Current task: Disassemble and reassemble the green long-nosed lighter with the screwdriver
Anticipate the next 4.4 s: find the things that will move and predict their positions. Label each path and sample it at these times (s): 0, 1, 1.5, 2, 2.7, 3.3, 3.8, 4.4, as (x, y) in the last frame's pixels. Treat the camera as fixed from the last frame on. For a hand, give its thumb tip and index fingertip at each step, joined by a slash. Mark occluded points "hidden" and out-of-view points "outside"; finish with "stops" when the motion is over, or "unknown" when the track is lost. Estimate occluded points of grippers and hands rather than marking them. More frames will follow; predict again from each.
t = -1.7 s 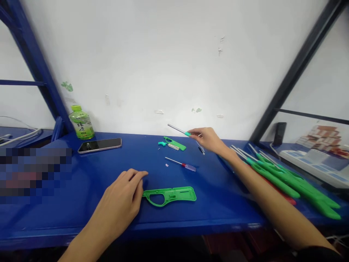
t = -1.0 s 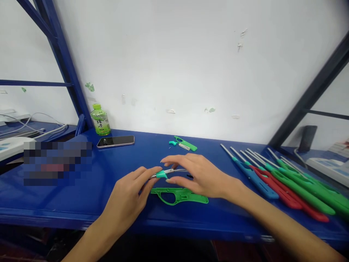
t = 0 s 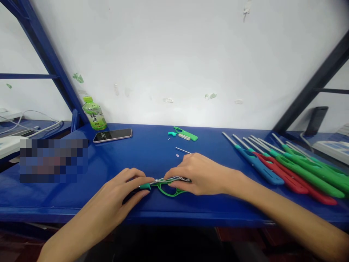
open green lighter casing half: (176, 189) (174, 191) (178, 190) (178, 190) (178, 190) (176, 185) (179, 183) (180, 183)
metal nozzle tube with teal collar and wires: (145, 186) (150, 185) (147, 178) (145, 181) (147, 177) (151, 184) stops
left hand: (148, 190)/(155, 181) (146, 186)/(156, 187) (140, 178)/(154, 175) (140, 180)/(156, 174) (147, 179)/(157, 171) (147, 184)/(160, 178) (144, 184)/(161, 179) (148, 184)/(160, 178)
right hand: (171, 185)/(164, 182) (172, 188)/(166, 185) (170, 179)/(164, 174) (166, 182)/(159, 175) (169, 178)/(160, 171) (170, 184)/(162, 182) (169, 189)/(166, 181) (185, 192)/(192, 188)

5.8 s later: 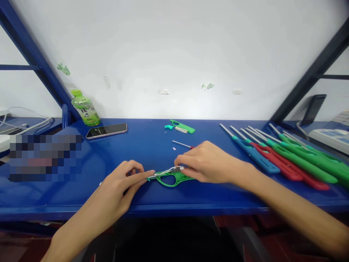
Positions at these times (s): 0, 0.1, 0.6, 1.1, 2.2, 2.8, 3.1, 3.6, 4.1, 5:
right hand: (181, 168)/(179, 168) (181, 168)/(180, 168) (180, 168)/(181, 167) (183, 169)/(181, 169) (180, 170)/(179, 169) (182, 170)/(182, 174) (184, 171)/(184, 177) (177, 183)/(172, 178) (176, 185)/(171, 179) (176, 181)/(174, 180)

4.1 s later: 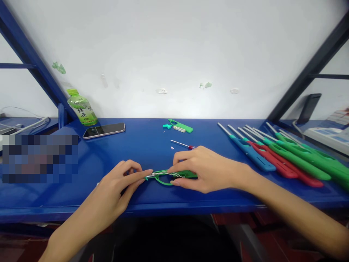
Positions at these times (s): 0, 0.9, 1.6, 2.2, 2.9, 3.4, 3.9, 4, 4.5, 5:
metal nozzle tube with teal collar and wires: (147, 178) (147, 178) (140, 174) (144, 176) (144, 176) (144, 176) (144, 176) (144, 176) (144, 176) (111, 176)
teal plastic trigger: (167, 126) (167, 126) (167, 126) (167, 126) (167, 126) (167, 126) (166, 129) (165, 127) (163, 167) (165, 174)
left hand: (144, 178)/(156, 172) (143, 178)/(156, 171) (148, 174)/(154, 161) (170, 155)/(170, 148) (169, 154)/(169, 147) (168, 131)/(167, 124) (170, 129)/(169, 123) (167, 130)/(167, 125) (149, 163)/(166, 162) (155, 170)/(164, 172)
right hand: (173, 184)/(169, 178) (174, 180)/(172, 179) (179, 183)/(182, 179) (179, 182)/(183, 178) (179, 183)/(183, 179) (179, 183)/(183, 179) (179, 182)/(183, 179) (179, 179)/(183, 178) (178, 174)/(180, 175) (178, 175)/(180, 175)

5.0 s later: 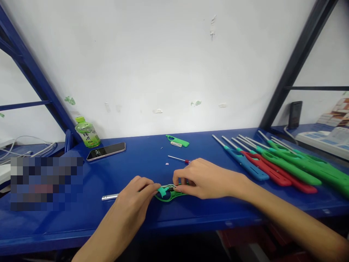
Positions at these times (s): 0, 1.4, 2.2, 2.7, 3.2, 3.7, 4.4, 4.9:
right hand: (176, 191)/(178, 191) (177, 198)/(181, 195) (177, 198)/(180, 195) (177, 188)/(174, 186) (175, 186)/(180, 186) (173, 182)/(175, 180) (177, 198)/(181, 194) (177, 199)/(182, 196)

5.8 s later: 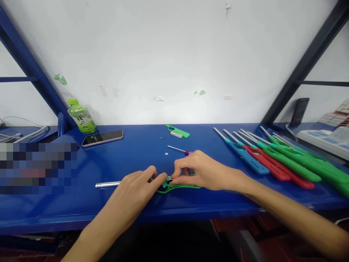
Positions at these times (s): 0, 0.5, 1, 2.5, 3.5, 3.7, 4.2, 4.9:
left hand: (151, 179)/(164, 180) (151, 179)/(161, 183) (152, 179)/(163, 183) (160, 189)/(168, 180) (156, 181)/(167, 184) (160, 182)/(165, 188) (157, 179)/(166, 186) (155, 181)/(169, 178)
right hand: (171, 185)/(178, 186) (168, 190)/(177, 188) (171, 192)/(177, 187) (182, 191)/(171, 187) (182, 191)/(178, 181) (182, 190)/(176, 180) (182, 190)/(177, 180) (195, 171)/(187, 172)

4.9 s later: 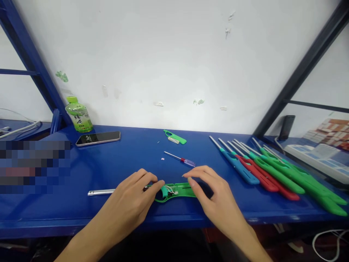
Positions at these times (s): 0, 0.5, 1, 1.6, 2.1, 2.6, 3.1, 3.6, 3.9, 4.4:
metal nozzle tube with teal collar and wires: (108, 191) (132, 190) stops
small white plastic piece: (162, 159) (162, 159) (162, 159) (163, 159) (161, 151) (159, 141) (162, 140) (163, 140) (165, 138) (167, 139)
left hand: (151, 187)/(165, 184) (158, 145)/(158, 143) (157, 146)/(157, 140) (164, 161)/(164, 156) (163, 153)/(163, 150) (160, 141)/(160, 139) (162, 140)/(161, 138) (162, 139)/(162, 138) (163, 138)/(163, 137) (165, 137)/(164, 137)
right hand: (191, 178)/(183, 179) (175, 139)/(175, 135) (173, 144)/(172, 139) (171, 147)/(171, 143) (173, 145)/(171, 145) (169, 147)/(167, 145) (167, 147)/(166, 145) (167, 146)/(166, 144) (168, 143)/(166, 141) (168, 142)/(167, 140)

